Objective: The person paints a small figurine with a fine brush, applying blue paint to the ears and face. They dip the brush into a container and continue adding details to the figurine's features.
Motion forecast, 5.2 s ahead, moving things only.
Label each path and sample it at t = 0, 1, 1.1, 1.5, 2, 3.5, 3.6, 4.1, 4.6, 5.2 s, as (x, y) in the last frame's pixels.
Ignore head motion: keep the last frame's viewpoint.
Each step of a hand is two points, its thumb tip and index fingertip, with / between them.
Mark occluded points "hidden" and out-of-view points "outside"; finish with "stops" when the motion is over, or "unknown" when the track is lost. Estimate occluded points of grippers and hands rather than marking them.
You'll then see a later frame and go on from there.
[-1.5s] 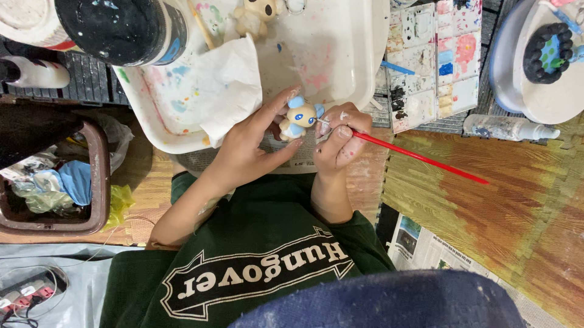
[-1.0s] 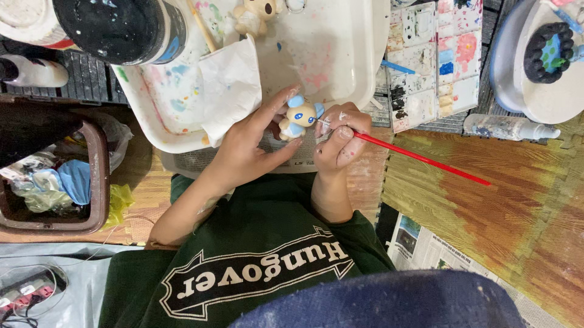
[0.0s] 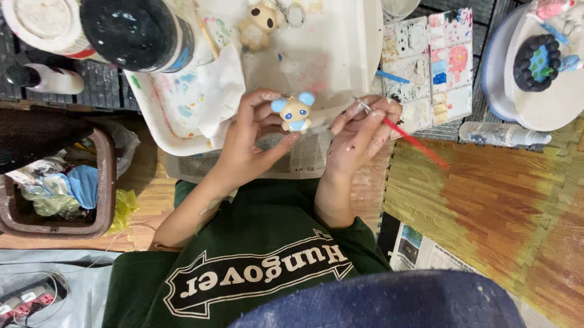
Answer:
fine red paintbrush: (400, 131) (377, 146) (378, 147) (378, 145) stops
left hand: (295, 135)/(275, 93) (294, 136)/(274, 111) stops
right hand: (382, 111)/(374, 106) (322, 124)/(334, 123) (324, 123)/(335, 123) stops

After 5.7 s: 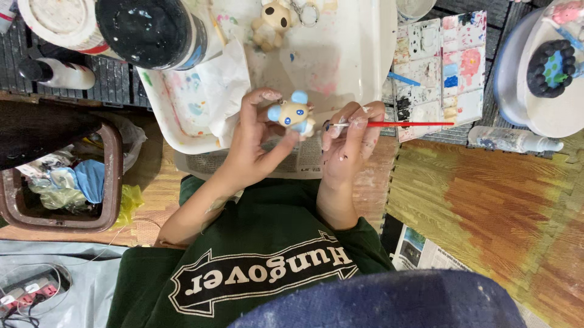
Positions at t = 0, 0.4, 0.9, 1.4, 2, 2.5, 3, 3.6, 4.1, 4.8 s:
cream figurine with blue ears: (293, 114) (290, 113) (289, 111) (279, 100) (287, 116) stops
fine red paintbrush: (391, 124) (393, 140) (389, 138) (380, 142) stops
left hand: (298, 137)/(277, 96) (297, 139)/(286, 90) (291, 135)/(282, 84) (283, 124)/(274, 76) (291, 132)/(279, 100) stops
right hand: (361, 117)/(359, 116) (361, 115)/(362, 114) (348, 128)/(349, 127) (346, 117)/(348, 115) (326, 125)/(336, 122) (322, 123)/(332, 122) (322, 123)/(332, 121) stops

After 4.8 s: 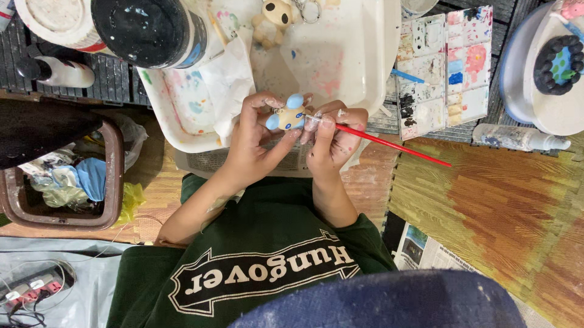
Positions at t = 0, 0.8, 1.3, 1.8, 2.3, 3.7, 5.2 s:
cream figurine with blue ears: (289, 117) (289, 117) (290, 117) (287, 113) (284, 117) (284, 101) (288, 109)
fine red paintbrush: (378, 140) (377, 138) (377, 138) (380, 124) (404, 135) (389, 136) (397, 128)
left hand: (297, 132)/(279, 102) (297, 131)/(280, 103) (296, 132)/(279, 104) (291, 132)/(281, 94) (291, 137)/(278, 77) (280, 127)/(271, 76) (279, 130)/(273, 79)
right hand: (326, 119)/(336, 117) (326, 120)/(335, 117) (327, 120)/(336, 117) (353, 116)/(354, 114) (367, 112)/(370, 114) (362, 112)/(365, 107) (367, 109)/(368, 109)

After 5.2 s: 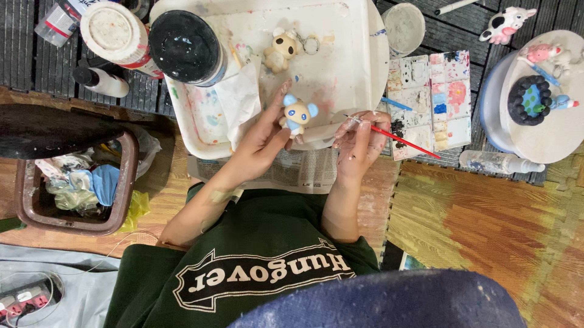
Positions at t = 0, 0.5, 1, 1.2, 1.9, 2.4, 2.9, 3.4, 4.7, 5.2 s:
cream figurine with blue ears: (297, 115) (304, 119) (309, 124) (310, 121) (308, 118) (309, 118) (309, 118) (312, 124) stops
fine red paintbrush: (391, 136) (388, 142) (394, 156) (385, 161) (495, 131) (488, 126) (432, 140) (390, 160) (399, 156) (399, 156)
left hand: (288, 133)/(285, 89) (291, 132)/(298, 101) (297, 134)/(300, 107) (300, 132)/(299, 107) (299, 133)/(298, 109) (302, 137)/(299, 108) (302, 139)/(300, 106) (305, 146)/(302, 114) stops
right hand: (366, 119)/(366, 119) (359, 126)/(363, 123) (351, 146)/(352, 138) (344, 142)/(346, 138) (467, 113)/(468, 119) (463, 109)/(465, 112) (412, 121)/(406, 125) (355, 144)/(350, 139) stops

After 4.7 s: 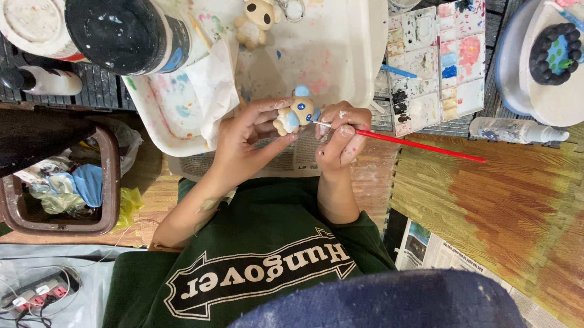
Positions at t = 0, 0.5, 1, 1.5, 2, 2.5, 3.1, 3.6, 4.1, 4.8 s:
fine red paintbrush: (398, 140) (397, 141) (397, 141) (398, 141) (413, 129) (419, 86) (411, 80) (413, 87) stops
right hand: (344, 126)/(339, 119) (344, 126)/(338, 119) (344, 126)/(338, 118) (342, 127)/(337, 119) (355, 124)/(347, 118) (365, 100)/(351, 100) (346, 104)/(333, 103) (342, 106)/(331, 105) stops

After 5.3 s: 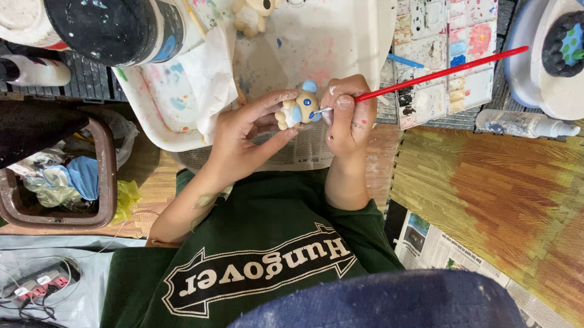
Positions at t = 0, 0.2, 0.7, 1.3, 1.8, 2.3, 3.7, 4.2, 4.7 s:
cream figurine with blue ears: (300, 107) (300, 106) (300, 106) (301, 106) (301, 106) (301, 106) (273, 84) (291, 90) (291, 105)
fine red paintbrush: (420, 80) (420, 82) (421, 77) (418, 82) (418, 81) (418, 83) (395, 123) (378, 137) (391, 142)
left hand: (293, 132)/(290, 91) (294, 133)/(291, 91) (292, 131)/(289, 90) (292, 132)/(290, 90) (293, 132)/(290, 90) (291, 132)/(290, 90) (270, 114)/(258, 70) (294, 120)/(287, 82) (275, 121)/(287, 88)
right hand: (344, 97)/(332, 96) (344, 97)/(332, 96) (351, 97)/(337, 98) (346, 101)/(332, 100) (343, 100)/(330, 100) (344, 99)/(331, 98) (373, 92)/(373, 95) (347, 118)/(346, 113) (342, 117)/(348, 114)

